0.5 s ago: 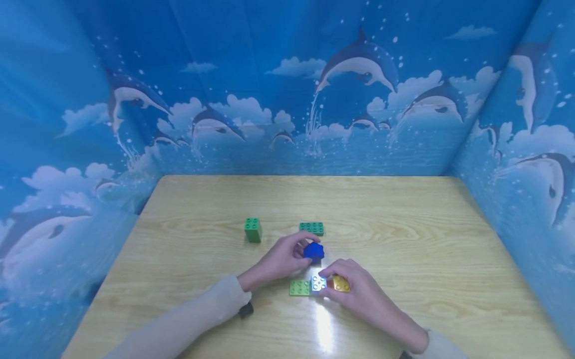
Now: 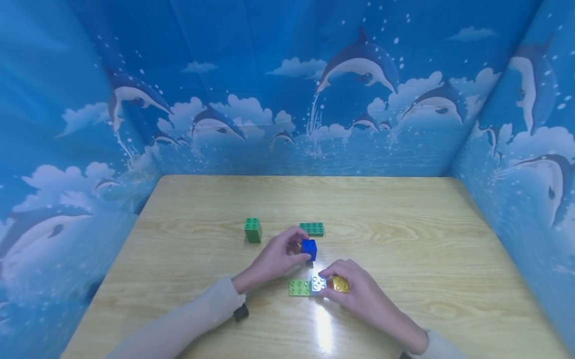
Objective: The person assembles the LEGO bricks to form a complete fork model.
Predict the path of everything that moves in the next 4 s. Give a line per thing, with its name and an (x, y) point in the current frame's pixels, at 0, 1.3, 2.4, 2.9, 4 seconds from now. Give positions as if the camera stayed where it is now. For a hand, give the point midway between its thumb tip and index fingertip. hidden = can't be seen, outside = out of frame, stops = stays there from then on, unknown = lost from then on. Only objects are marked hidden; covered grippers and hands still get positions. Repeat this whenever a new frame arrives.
dark blue square brick: (309, 249) (294, 263) (295, 279) (296, 282) (297, 284)
left hand: (309, 249) (294, 262) (294, 279) (297, 282) (297, 287)

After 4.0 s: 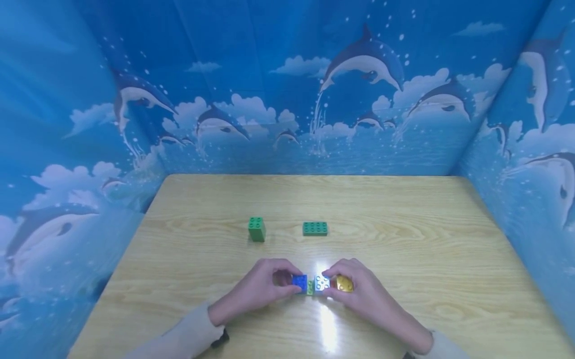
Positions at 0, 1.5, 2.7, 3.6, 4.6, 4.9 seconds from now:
dark green 2x4 brick: (315, 228) (315, 228) (315, 229) (319, 243) (317, 253) (317, 253)
left hand: (301, 286) (299, 239) (308, 231) (307, 247) (304, 255) (302, 261)

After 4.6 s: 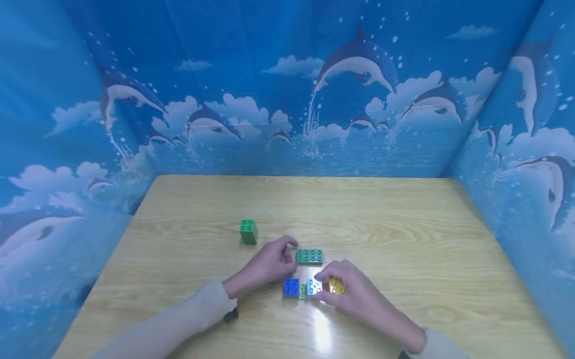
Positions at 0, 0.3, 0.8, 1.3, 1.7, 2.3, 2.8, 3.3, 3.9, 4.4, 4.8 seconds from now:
dark blue square brick: (292, 287) (292, 287) (292, 287) (291, 287) (291, 286) (288, 265) (289, 249) stops
assembly of light blue and yellow bricks on lime and orange plates: (314, 288) (314, 288) (314, 288) (315, 289) (313, 288) (311, 267) (310, 251) stops
left hand: (296, 258) (294, 264) (292, 289) (291, 290) (290, 289) (288, 267) (287, 253) (288, 250) (288, 253) (298, 250) (307, 250)
right hand: (314, 291) (314, 288) (331, 287) (338, 290) (337, 289) (336, 267) (335, 251) (334, 249) (317, 247) (311, 248) (313, 249)

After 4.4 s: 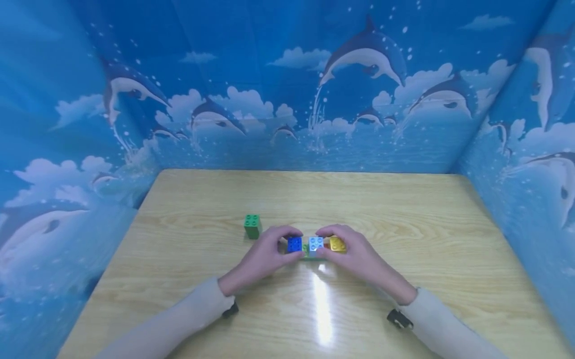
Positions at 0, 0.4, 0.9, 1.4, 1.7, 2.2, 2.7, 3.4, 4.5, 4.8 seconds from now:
left hand: (303, 246) (312, 245) (311, 248) (312, 247) (310, 246) (295, 246) (267, 253) (246, 226) (252, 229) (254, 233)

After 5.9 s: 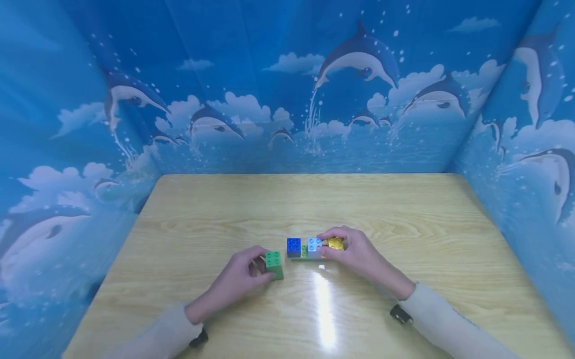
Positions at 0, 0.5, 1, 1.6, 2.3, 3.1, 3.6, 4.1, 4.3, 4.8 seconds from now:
dark blue square brick: (294, 247) (294, 247) (294, 247) (294, 247) (294, 247) (294, 247) (294, 247) (294, 237) (293, 235) (292, 248)
tall green brick stack: (274, 265) (299, 273) (311, 278) stops
left hand: (273, 269) (298, 275) (310, 281) (313, 281) (303, 281) (289, 247) (294, 252) (293, 238) (293, 236) (291, 249)
right hand: (317, 247) (318, 247) (318, 247) (318, 246) (317, 246) (335, 243) (334, 245) (338, 237) (340, 236) (344, 245)

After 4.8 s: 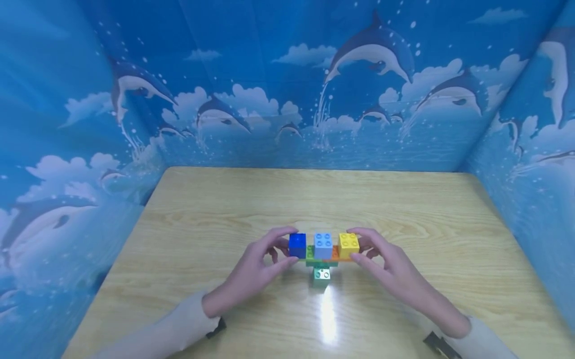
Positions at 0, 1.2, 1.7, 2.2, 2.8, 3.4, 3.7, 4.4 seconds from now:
dark blue square brick: (297, 245) (298, 259) (297, 261) (298, 260) (298, 259) (299, 239) stops
assembly of light blue and yellow bricks on lime and orange plates: (323, 247) (325, 261) (325, 262) (325, 262) (325, 260) (324, 243) stops
dark green 2x4 brick: (322, 263) (324, 276) (323, 276) (323, 276) (323, 274) (323, 262) (323, 261) (322, 256)
left hand: (297, 246) (296, 262) (295, 264) (293, 261) (295, 261) (298, 243) stops
right hand: (350, 243) (354, 258) (355, 262) (354, 261) (351, 263) (352, 245) (350, 242) (345, 246)

